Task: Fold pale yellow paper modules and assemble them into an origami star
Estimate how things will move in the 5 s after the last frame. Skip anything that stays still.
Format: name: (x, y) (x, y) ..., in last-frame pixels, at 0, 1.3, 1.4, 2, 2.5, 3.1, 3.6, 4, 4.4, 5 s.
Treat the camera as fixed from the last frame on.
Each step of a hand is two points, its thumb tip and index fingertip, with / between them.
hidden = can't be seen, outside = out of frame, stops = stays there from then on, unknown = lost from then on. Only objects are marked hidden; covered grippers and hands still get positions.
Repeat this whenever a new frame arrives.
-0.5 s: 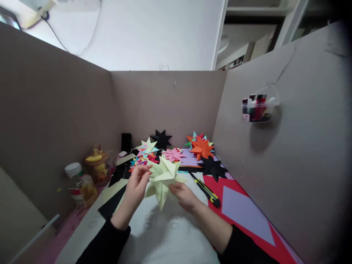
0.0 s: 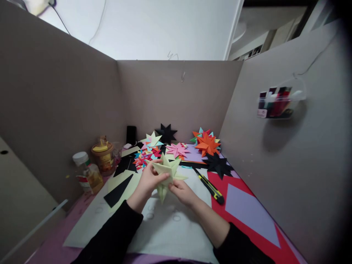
folded pale yellow paper module: (160, 168) (154, 171) (153, 171) (142, 167) (155, 173) (156, 176) stops
left hand: (168, 173)/(160, 159) (156, 169)/(157, 167) (156, 169)/(157, 167) (146, 166)/(146, 164) (158, 173)/(157, 172) (159, 172)/(157, 171) (158, 172)/(157, 171) (158, 172)/(156, 169) (151, 171)/(152, 172) (151, 173)/(152, 172)
right hand: (169, 184)/(161, 186) (178, 185)/(167, 178) (178, 186)/(166, 178) (178, 186)/(169, 173) (179, 186)/(172, 171) (180, 187)/(167, 176) (181, 184)/(165, 179) (176, 182)/(167, 178) stops

